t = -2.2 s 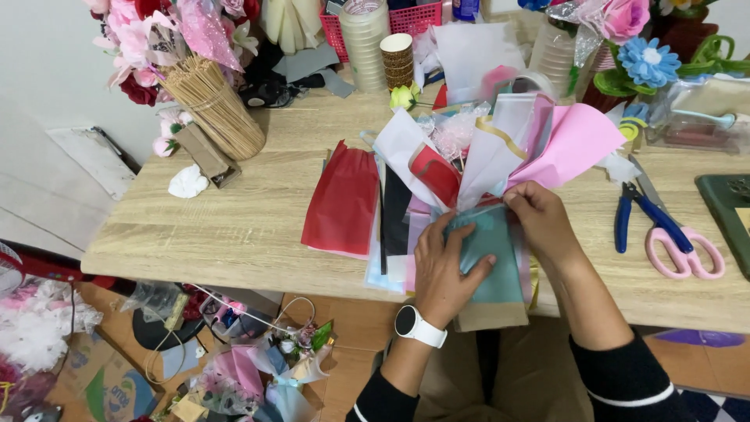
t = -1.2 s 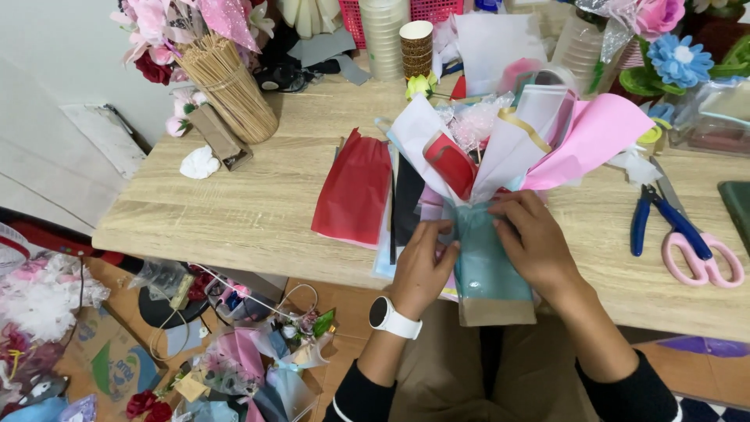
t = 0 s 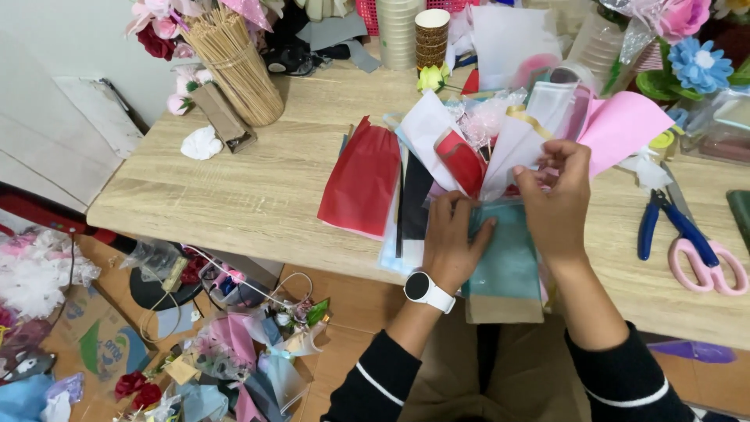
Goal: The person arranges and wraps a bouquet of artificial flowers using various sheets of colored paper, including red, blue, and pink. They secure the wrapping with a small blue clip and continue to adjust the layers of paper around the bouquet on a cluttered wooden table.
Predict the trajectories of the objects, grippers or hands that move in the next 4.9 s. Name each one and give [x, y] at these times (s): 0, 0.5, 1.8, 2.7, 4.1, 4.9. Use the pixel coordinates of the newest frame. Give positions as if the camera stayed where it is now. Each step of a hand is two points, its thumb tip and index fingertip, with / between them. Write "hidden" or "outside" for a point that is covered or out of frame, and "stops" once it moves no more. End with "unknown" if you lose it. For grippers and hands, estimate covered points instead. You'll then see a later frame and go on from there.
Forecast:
bouquet wrapped in teal and pink paper: [497, 199] [495, 201] [497, 202] [509, 204] [517, 206] [501, 216]
white paper sheet with gold edge: [516, 149] [511, 149] [526, 143] [514, 163] [577, 163] [523, 202]
left hand: [492, 221]/[478, 206] [488, 224]/[477, 201] [490, 227]/[480, 210] [493, 228]/[488, 216] [495, 227]/[489, 219] [473, 194]/[475, 185]
right hand: [519, 170]/[550, 149] [496, 163]/[521, 129] [513, 148]/[517, 139] [508, 177]/[511, 179] [542, 171]/[542, 167] [518, 220]/[511, 203]

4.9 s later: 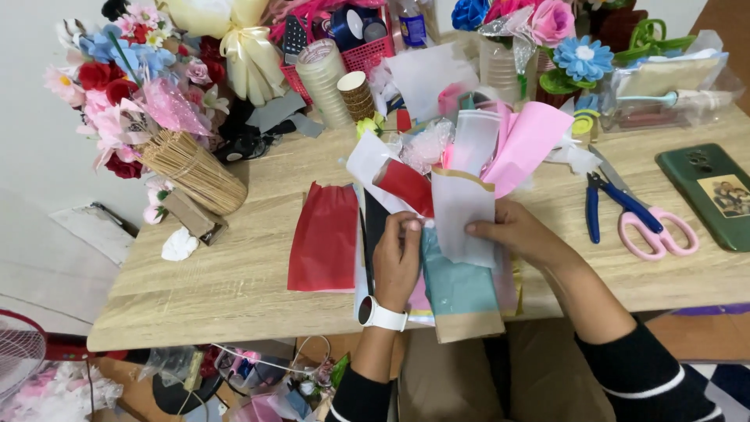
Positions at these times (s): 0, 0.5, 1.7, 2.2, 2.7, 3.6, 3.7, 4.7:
bouquet wrapped in teal and pink paper: [445, 234] [452, 187] [444, 222] stops
white paper sheet with gold edge: [463, 216] [454, 232] [316, 241] [333, 240] [324, 238] [331, 230] stops
left hand: [414, 223]/[416, 214] [431, 238]/[423, 240] [295, 252]/[292, 236] [339, 251]/[329, 238] [350, 252]/[346, 231] [358, 248]/[359, 228] stops
right hand: [466, 233]/[456, 219] [462, 242]/[454, 232] [451, 255]/[447, 239] [385, 280]/[361, 279] [385, 282]/[372, 284] [388, 289]/[376, 290] [388, 288]/[376, 288] [385, 293]/[380, 295]

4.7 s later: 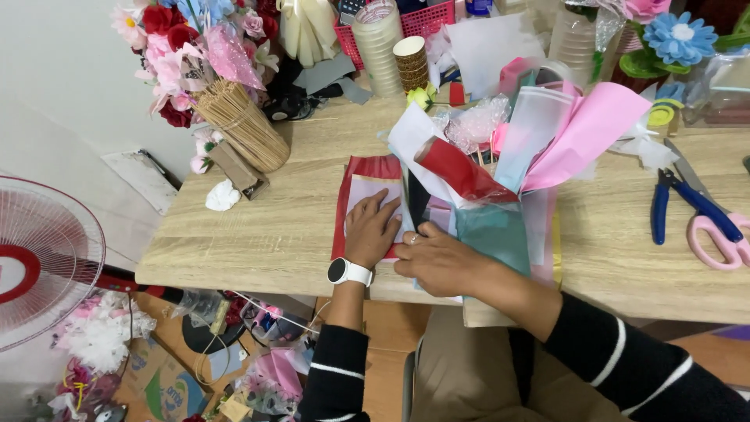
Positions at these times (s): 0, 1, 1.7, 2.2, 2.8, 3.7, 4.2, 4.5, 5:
bouquet wrapped in teal and pink paper: [490, 207] [490, 207] [493, 216] [494, 215] [503, 227] [503, 213] stops
red paper sheet with gold edge: [458, 170] [458, 170] [458, 170] [458, 170] [452, 174] [477, 171] [498, 144] [511, 153] [509, 159]
large red paper sheet: [369, 168] [372, 168] [372, 170] [369, 201] stops
stack of blue, black and pink paper sheets: [420, 217] [415, 234] stops
left hand: [398, 219]/[401, 201] [388, 206]/[387, 187] [388, 217]/[385, 199] [453, 217]/[459, 205] [484, 230]/[483, 217] [485, 226]/[487, 218] [485, 228]/[484, 225] [485, 229]/[481, 225] [486, 231]/[475, 202]
right hand: [417, 272]/[412, 273] [449, 225]/[428, 230] [495, 211]/[490, 206] [500, 211]/[492, 210] [475, 191]/[474, 173] [493, 171]/[490, 168] [506, 168]/[517, 173] [521, 161]/[530, 172] [505, 185]/[516, 160]

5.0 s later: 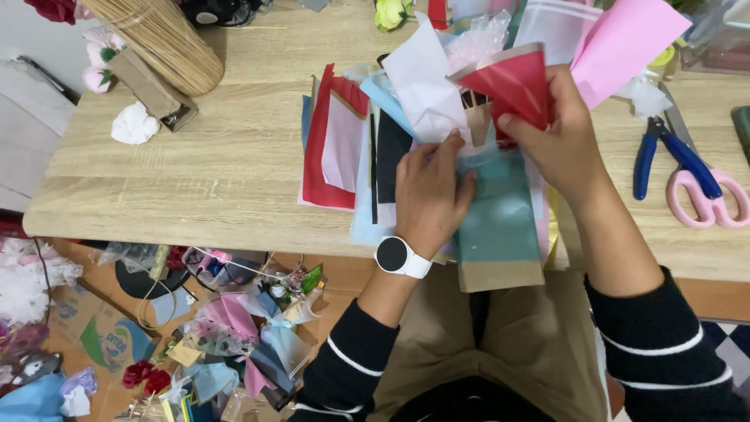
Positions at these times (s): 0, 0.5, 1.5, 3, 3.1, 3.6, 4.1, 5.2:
bouquet wrapped in teal and pink paper: [490, 152] [498, 159] [497, 158] [514, 172] [520, 171] [537, 182] [566, 179] [566, 179]
red paper sheet with gold edge: [511, 84] [506, 82] [547, 97] [564, 78] [579, 77] [559, 80] [426, 177] [460, 230]
left hand: [470, 174]/[461, 140] [467, 140]/[440, 89] [470, 145]/[449, 126] [494, 180]/[488, 173] [495, 178]/[489, 173] [495, 170]/[470, 128] [406, 182]/[399, 151] [460, 147]/[465, 143]
right hand: [500, 119]/[518, 87] [523, 75]/[525, 98] [581, 76]/[559, 84] [523, 115]/[528, 118] [532, 112]/[538, 113] [524, 125]/[548, 96] [453, 215]/[452, 170] [479, 162]/[486, 129]

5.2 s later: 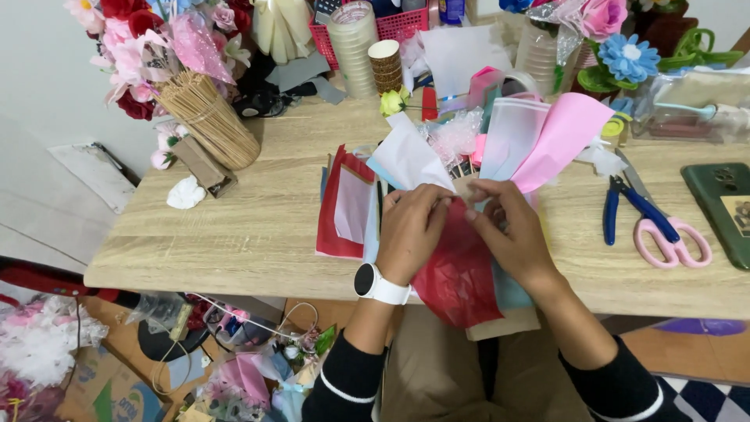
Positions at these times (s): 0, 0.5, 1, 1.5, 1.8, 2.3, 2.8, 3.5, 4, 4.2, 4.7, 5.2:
bouquet wrapped in teal and pink paper: [480, 188] [480, 188] [480, 188] [480, 188] [474, 215] [462, 220] [471, 215] stops
red paper sheet with gold edge: [455, 270] [456, 279] [439, 280] [413, 300] [422, 310] [417, 307] [348, 208] [330, 209] [333, 208] [335, 208] [340, 205] [343, 197]
stack of blue, black and pink paper sheets: [374, 229] [374, 229] [374, 229] [374, 229] [374, 229] [374, 229] [374, 229] [389, 250] [394, 253] [396, 251] [403, 252] [400, 247]
left hand: [451, 202]/[455, 199] [449, 207]/[455, 214] [424, 204]/[430, 209] [403, 241]/[411, 246] [418, 248]/[425, 253] [422, 250]/[429, 252] [366, 234]/[366, 217] [349, 231]/[347, 211] [350, 235]/[352, 210] [354, 235]/[357, 213] [360, 232]/[364, 212] [368, 221]/[371, 199]
right hand: [467, 213]/[470, 187] [469, 216]/[464, 214] [504, 233]/[496, 234] [526, 252]/[516, 242] [489, 219]/[479, 219] [501, 205]/[486, 197] [385, 193]/[381, 169] [387, 241]/[370, 243] [387, 241]/[367, 245] [389, 241]/[380, 243] [395, 225]/[388, 230] [389, 234]/[358, 202]

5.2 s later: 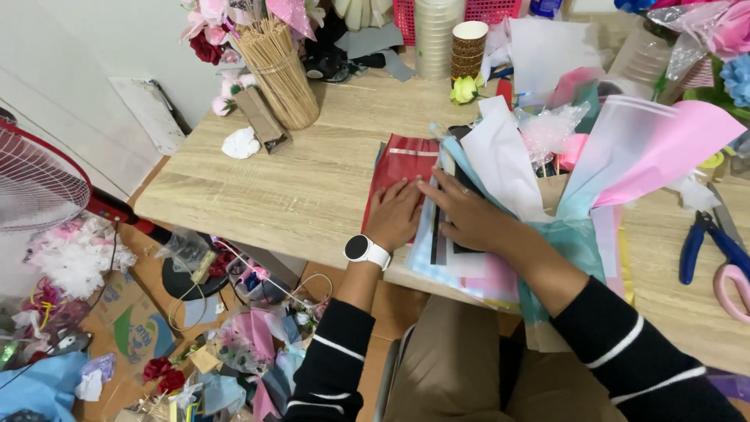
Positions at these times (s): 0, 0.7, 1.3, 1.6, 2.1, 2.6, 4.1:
translucent pale blue paper sheet: [614, 147] [614, 147] [614, 147] [606, 161] [594, 217] [617, 209] [603, 185]
left hand: [420, 207]/[426, 185] [409, 189]/[405, 163] [553, 241]/[545, 226] [554, 240]/[549, 235] [549, 243]/[555, 228] [547, 247]/[555, 240] [553, 245]/[554, 240]
right hand: [442, 224]/[418, 186] [518, 190]/[494, 184] [580, 232]/[576, 216] [573, 209]/[595, 200] [569, 207]/[572, 194] [582, 210]/[581, 194] [561, 202]/[582, 191]

